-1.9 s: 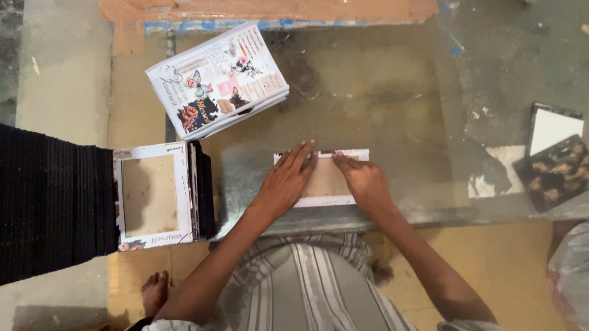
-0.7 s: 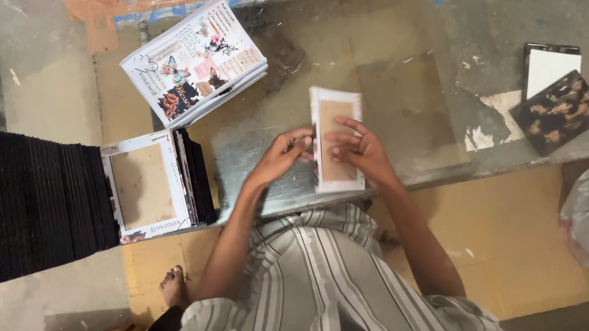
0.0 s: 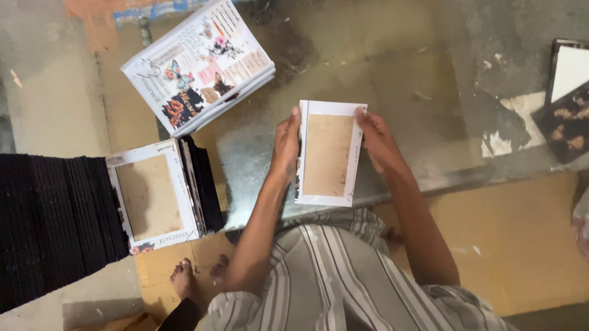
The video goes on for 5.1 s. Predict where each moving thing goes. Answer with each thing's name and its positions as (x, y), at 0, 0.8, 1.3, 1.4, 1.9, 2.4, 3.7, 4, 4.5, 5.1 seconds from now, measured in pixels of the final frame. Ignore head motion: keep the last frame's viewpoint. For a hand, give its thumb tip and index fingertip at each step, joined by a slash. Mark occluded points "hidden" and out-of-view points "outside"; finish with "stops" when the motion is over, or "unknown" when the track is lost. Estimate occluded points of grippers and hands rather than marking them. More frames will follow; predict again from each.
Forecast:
cardboard panel with butterfly-print paper: (329, 154) (320, 150) (318, 154) (317, 152) (314, 157) (313, 155) (313, 150) (313, 158) (310, 155) (318, 149)
left hand: (301, 110)/(320, 122) (289, 118)/(298, 107) (307, 134)/(311, 114) (303, 122)/(306, 106) (334, 95)/(340, 76) (339, 84)/(333, 65) (295, 116)/(307, 115) (279, 107)/(300, 108) (276, 109)/(282, 132) (290, 117)/(298, 113)
right hand: (358, 110)/(346, 118) (344, 117)/(342, 102) (319, 152)/(324, 97) (319, 150)/(318, 103) (319, 151)/(340, 115) (310, 186)/(348, 113) (348, 111)/(335, 108) (341, 104)/(329, 115) (338, 107)/(325, 117) (340, 105)/(336, 107)

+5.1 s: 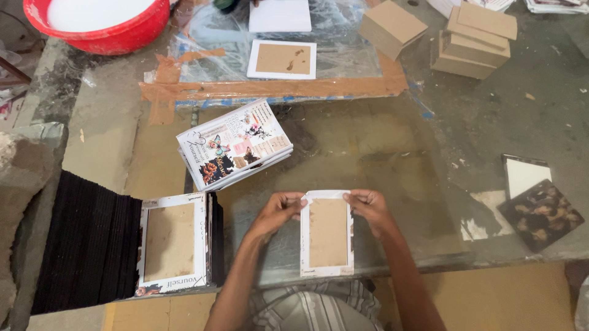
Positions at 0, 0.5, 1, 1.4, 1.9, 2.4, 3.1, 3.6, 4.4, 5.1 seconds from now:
cardboard panel with butterfly-print paper: (327, 233) (325, 243) (324, 241) (323, 240) (321, 242) (317, 243) (187, 210) (182, 243) (167, 244) (167, 244)
cardboard panel with butterfly-print paper: (234, 143) (234, 143) (234, 143) (234, 143) (234, 143) (234, 143) (234, 143) (234, 143) (226, 156) (311, 217)
left hand: (306, 202)/(313, 200) (315, 227)/(315, 196) (314, 218)/(316, 201) (337, 186)/(335, 174) (358, 185)/(367, 167) (325, 203)/(311, 193) (156, 275)/(142, 265) (225, 281)/(194, 248) (267, 153)/(267, 152) (245, 187)/(249, 184)
right hand: (346, 197)/(342, 199) (339, 217)/(337, 210) (329, 235)/(326, 205) (327, 227)/(336, 203) (322, 232)/(353, 191) (314, 274)/(355, 219) (353, 254)/(370, 239) (353, 259)/(363, 243) (347, 255)/(352, 241) (341, 246)/(339, 233)

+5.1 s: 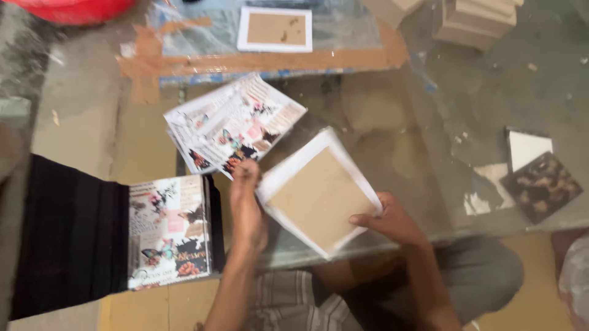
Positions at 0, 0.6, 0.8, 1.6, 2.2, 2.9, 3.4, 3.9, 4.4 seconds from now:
cardboard panel with butterfly-print paper: (320, 193) (328, 203) (328, 205) (346, 208) (347, 224) (348, 207) (348, 204) (347, 201) (343, 196)
left hand: (253, 165)/(257, 161) (309, 192)/(319, 176) (308, 202)/(319, 185) (328, 215)/(330, 211) (341, 217)/(347, 204) (322, 187)/(325, 182) (311, 177)/(312, 172) (315, 179)/(313, 175) (321, 181)/(325, 150)
right hand: (354, 221)/(349, 208) (354, 196)/(345, 176) (349, 204)/(343, 188) (362, 226)/(360, 213) (362, 216)/(361, 201) (359, 199)/(358, 185) (358, 196)/(359, 184) (359, 196)/(362, 172) (352, 192)/(356, 176)

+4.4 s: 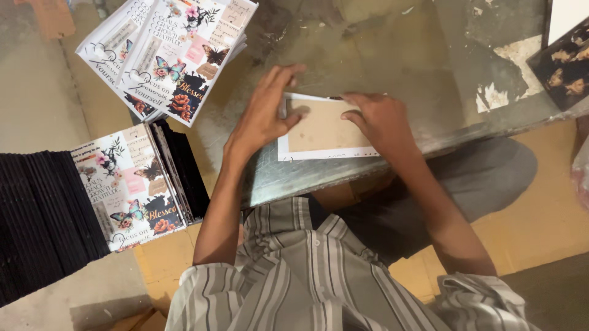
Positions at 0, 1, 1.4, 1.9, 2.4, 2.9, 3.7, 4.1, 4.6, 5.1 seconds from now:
cardboard panel with butterfly-print paper: (329, 127) (326, 135) (330, 130) (346, 150) (342, 153) (344, 155) (338, 147) (341, 148) (337, 154) (333, 152)
left hand: (299, 110)/(300, 67) (310, 136)/(278, 100) (301, 117)/(280, 82) (333, 139)/(312, 148) (319, 99)/(324, 124) (322, 103)/(326, 127) (323, 85)/(323, 115) (335, 98)/(340, 111) (314, 115)/(320, 104) (326, 130)/(329, 110)
right hand: (341, 117)/(346, 96) (341, 150)/(364, 105) (343, 148)/(381, 105) (358, 154)/(374, 125) (387, 109)/(368, 118) (376, 113)/(366, 116) (366, 115)/(365, 103) (365, 115)/(365, 102) (359, 119)/(363, 105) (344, 145)/(352, 101)

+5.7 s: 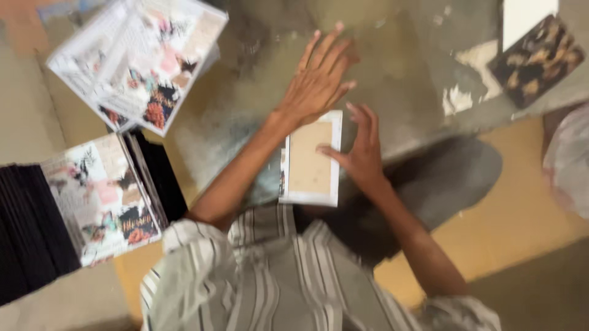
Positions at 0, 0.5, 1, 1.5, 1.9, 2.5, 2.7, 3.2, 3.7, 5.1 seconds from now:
cardboard panel with butterfly-print paper: (310, 158) (309, 156) (341, 132) (318, 149) (320, 154) (314, 154) (310, 149) (297, 152) (287, 163) (84, 213)
cardboard panel with butterfly-print paper: (158, 61) (158, 61) (158, 61) (158, 61) (158, 61) (158, 61) (158, 61) (158, 61) (158, 61) (334, 206)
left hand: (343, 75)/(343, 44) (336, 104)/(313, 88) (306, 150)/(312, 143) (295, 108)/(301, 114) (297, 119)/(302, 111) (295, 98)/(294, 94) (312, 35)/(307, 16) (352, 86)/(362, 63) (297, 135)/(283, 137) (259, 219)/(295, 197)
right hand: (318, 146)/(350, 102) (311, 178)/(353, 110) (353, 127)/(358, 110) (359, 113)/(345, 119) (342, 127)/(343, 113) (323, 147)/(328, 115) (321, 145)/(326, 120) (308, 141)/(355, 99) (312, 163)/(360, 110) (405, 139)/(364, 118)

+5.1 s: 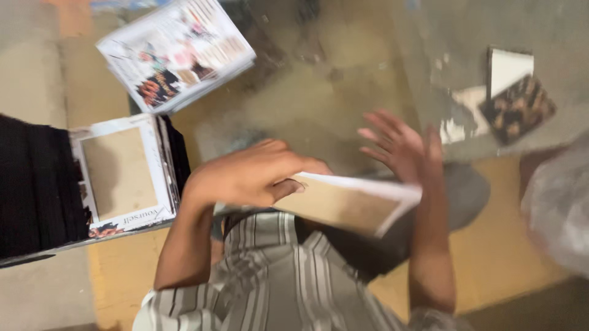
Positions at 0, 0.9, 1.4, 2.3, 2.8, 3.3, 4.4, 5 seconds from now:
cardboard panel with butterfly-print paper: (348, 200) (315, 141) (327, 138) (352, 141) (344, 139) (343, 148) (346, 155) (340, 143)
left hand: (286, 191)/(320, 175) (272, 133)/(276, 123) (316, 117)/(302, 115) (324, 132)/(347, 118) (317, 133)/(330, 121) (286, 128)/(285, 119) (321, 164)/(312, 176) (315, 112)/(326, 116)
right hand: (420, 141)/(384, 123) (332, 156)/(349, 120) (324, 156)/(379, 106) (370, 136)/(373, 120) (372, 131)/(380, 130) (373, 161)/(406, 141) (372, 134)/(364, 133) (380, 119)/(362, 130)

